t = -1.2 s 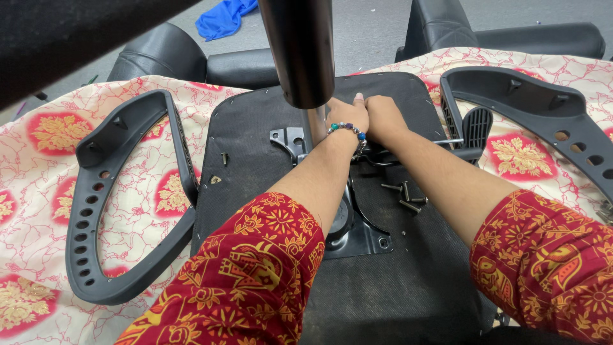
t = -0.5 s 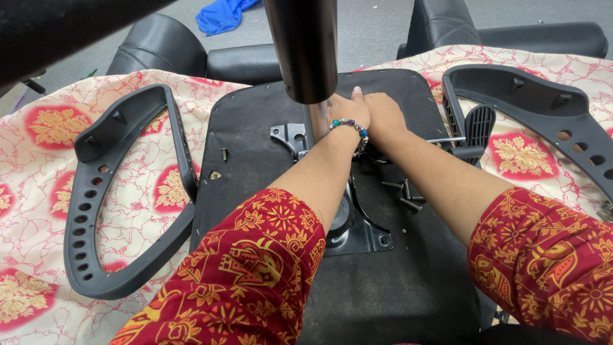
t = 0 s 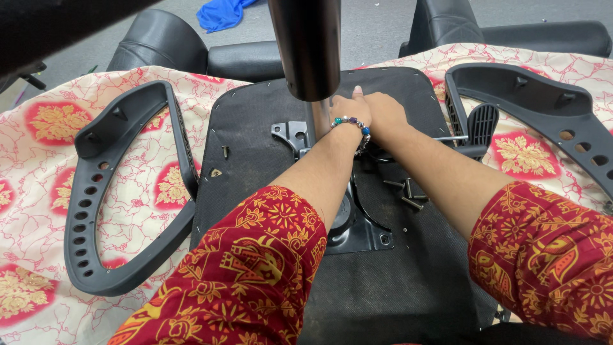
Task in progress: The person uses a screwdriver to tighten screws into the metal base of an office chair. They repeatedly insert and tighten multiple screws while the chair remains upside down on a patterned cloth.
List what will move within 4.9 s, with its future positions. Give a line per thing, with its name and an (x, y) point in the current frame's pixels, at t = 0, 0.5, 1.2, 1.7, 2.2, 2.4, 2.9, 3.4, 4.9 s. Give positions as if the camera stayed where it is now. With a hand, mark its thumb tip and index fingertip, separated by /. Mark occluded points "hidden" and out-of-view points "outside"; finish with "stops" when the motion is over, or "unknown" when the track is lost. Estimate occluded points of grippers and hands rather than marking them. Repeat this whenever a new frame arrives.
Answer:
right hand: (356, 114)/(363, 118) (353, 116)/(361, 106) (349, 110)/(351, 104) (351, 100)/(358, 102) (354, 105)/(362, 115) (351, 102)/(357, 103) (357, 109)/(363, 112) (362, 110)/(369, 114) (400, 116)/(392, 111)

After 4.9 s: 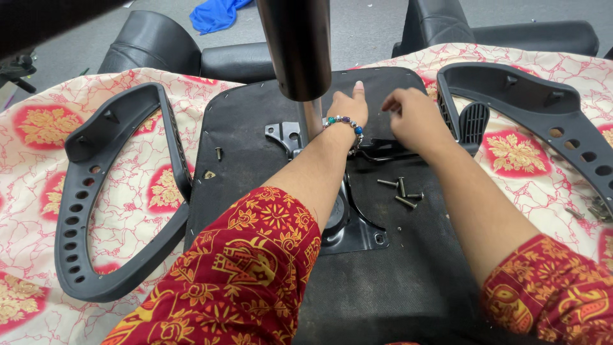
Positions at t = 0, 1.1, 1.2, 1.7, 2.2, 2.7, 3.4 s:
black-handled screwdriver: (385, 146) (389, 130) (390, 129) (400, 90) (400, 74) (386, 60) (382, 62)
left hand: (359, 84)/(339, 99) (367, 100)/(355, 110) (364, 98)/(354, 110) (354, 86)/(348, 102) (359, 111)/(356, 109) (361, 106)/(356, 111) (364, 97)/(356, 111)
right hand: (393, 114)/(384, 110) (404, 135)/(395, 125) (407, 132)/(397, 116) (414, 85)/(406, 73) (372, 69)/(374, 72) (362, 88)/(370, 73) (361, 88)/(368, 75)

